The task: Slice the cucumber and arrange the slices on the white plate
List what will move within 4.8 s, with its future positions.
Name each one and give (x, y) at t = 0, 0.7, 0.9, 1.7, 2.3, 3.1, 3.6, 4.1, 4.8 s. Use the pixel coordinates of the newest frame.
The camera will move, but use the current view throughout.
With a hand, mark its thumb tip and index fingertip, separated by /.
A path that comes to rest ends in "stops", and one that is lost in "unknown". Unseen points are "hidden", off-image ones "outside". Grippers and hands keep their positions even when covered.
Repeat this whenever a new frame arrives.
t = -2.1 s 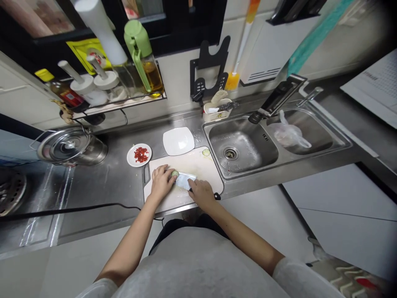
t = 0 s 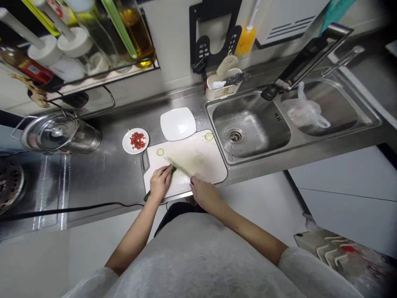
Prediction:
kitchen knife: (182, 171) (179, 169) (179, 169) (179, 168) (181, 170) (185, 168) (189, 172) (200, 163) (191, 164)
long green cucumber: (159, 184) (159, 183) (159, 183) (159, 183) (159, 183) (160, 182) (163, 179) stops
cucumber slice: hidden hidden hidden hidden hidden (178, 162) (174, 164) (164, 154) (164, 152)
left hand: (170, 172)/(173, 166) (170, 172)/(173, 168) (170, 173)/(173, 168) (170, 172)/(173, 168) (170, 172)/(173, 167) (168, 170)/(167, 162) (176, 163)/(176, 160) (161, 154)/(161, 152) (164, 162)/(165, 161)
right hand: (192, 185)/(192, 183) (191, 185)/(191, 184) (190, 183)/(191, 183) (190, 184)/(190, 182) (195, 186)/(191, 183) (196, 181)/(198, 177) (204, 182)/(199, 173) (213, 178)/(211, 170) (201, 177)/(201, 175)

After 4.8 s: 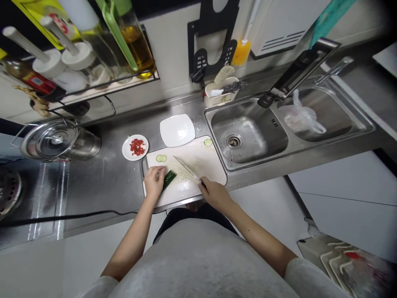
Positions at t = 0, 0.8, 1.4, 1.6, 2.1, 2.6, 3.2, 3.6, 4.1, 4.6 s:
kitchen knife: (190, 171) (184, 180) (181, 179) (182, 179) (180, 177) (182, 177) (181, 177) (183, 177) (191, 180) (198, 176)
cucumber slice: hidden hidden hidden hidden hidden hidden hidden hidden (178, 172) (169, 162)
left hand: (163, 169)/(164, 167) (171, 178)/(173, 174) (171, 177)/(173, 176) (171, 178)/(173, 176) (171, 178)/(173, 176) (171, 178)/(173, 175) (172, 178)/(173, 175) (172, 178)/(173, 174) (175, 173)/(174, 166) (166, 162)/(167, 161)
right hand: (201, 184)/(200, 182) (194, 193)/(194, 192) (193, 193)/(193, 193) (192, 193)/(193, 192) (192, 192)/(192, 191) (193, 192)/(193, 192) (191, 190)/(191, 190) (193, 190)/(194, 188) (202, 191)/(199, 180) (212, 190)/(209, 179)

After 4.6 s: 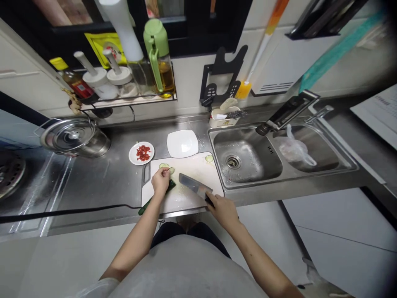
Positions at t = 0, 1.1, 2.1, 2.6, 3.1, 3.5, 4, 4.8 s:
kitchen knife: (197, 188) (184, 187) (181, 190) (180, 188) (181, 186) (182, 186) (181, 186) (185, 186)
left hand: (169, 170)/(169, 169) (170, 186)/(171, 182) (170, 186)/(171, 184) (170, 187)/(172, 183) (170, 186)/(172, 183) (170, 186)/(172, 183) (170, 186)/(172, 182) (167, 183)/(168, 177)
right hand: (209, 203)/(207, 192) (193, 202)/(193, 200) (190, 205)/(190, 204) (188, 204)/(189, 203) (188, 202)/(188, 202) (189, 201)/(189, 201) (188, 200)/(188, 199) (194, 199)/(194, 193)

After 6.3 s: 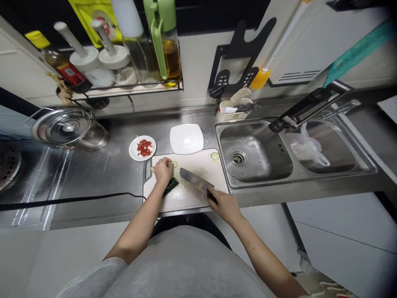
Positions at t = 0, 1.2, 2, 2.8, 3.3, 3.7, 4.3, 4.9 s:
kitchen knife: (198, 182) (186, 187) (184, 187) (184, 186) (186, 187) (184, 187) (193, 186) (201, 188)
long green cucumber: (167, 189) (159, 196) (160, 196) (162, 195) (163, 195) (164, 195) (160, 201) (152, 204)
left hand: (171, 163)/(171, 162) (172, 185)/(175, 181) (173, 186)/(174, 183) (173, 186)/(175, 183) (173, 186)/(176, 182) (174, 186)/(176, 182) (172, 182)/(174, 178) (183, 177)/(185, 176)
right hand: (209, 198)/(208, 187) (193, 203)/(193, 200) (192, 204)/(193, 203) (192, 204)/(193, 203) (193, 203)/(193, 202) (191, 202)/(192, 201) (202, 202)/(203, 191) (211, 203)/(209, 190)

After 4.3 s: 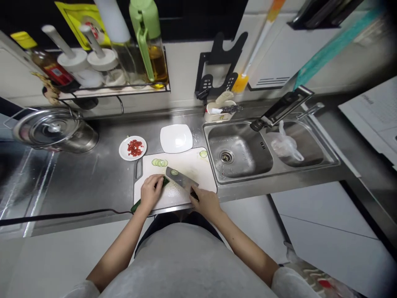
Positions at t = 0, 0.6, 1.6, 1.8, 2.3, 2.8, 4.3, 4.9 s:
kitchen knife: (183, 181) (190, 183) (195, 181) (187, 180) (177, 184) stops
long green cucumber: (150, 195) (142, 197) (142, 197) (144, 194) (149, 191) (149, 189) (158, 184) (158, 184)
cucumber slice: (174, 172) (177, 176) (168, 163) stops
left hand: (162, 179)/(164, 175) (173, 173)/(175, 173) (161, 162)/(162, 162) (161, 174)/(162, 172) (163, 182)/(166, 178) stops
right hand: (191, 195)/(192, 186) (200, 196)/(198, 185) (201, 192)/(200, 186) (193, 192)/(194, 189) (184, 196)/(185, 196) stops

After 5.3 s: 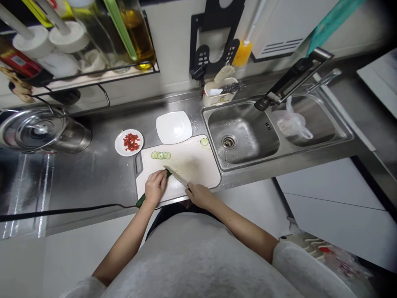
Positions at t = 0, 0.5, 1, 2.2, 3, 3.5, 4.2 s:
kitchen knife: (178, 177) (181, 177) (191, 177) (191, 167) (193, 167) (180, 176) (180, 180)
long green cucumber: (153, 188) (139, 207) (105, 222) (105, 222) (105, 222) (124, 213) (144, 196)
cucumber slice: hidden (171, 169) (177, 168) (171, 152) (168, 156) stops
left hand: (165, 176)/(168, 172) (164, 175)/(165, 170) (176, 168)/(176, 164) (171, 154)/(172, 151) (163, 151)/(164, 148) (163, 176)/(165, 172) (165, 177)/(168, 172)
right hand: (186, 190)/(188, 190) (191, 191)/(192, 184) (201, 189)/(200, 178) (204, 179)/(201, 169) (206, 179)/(204, 169) (189, 188)/(191, 188) (188, 191)/(190, 192)

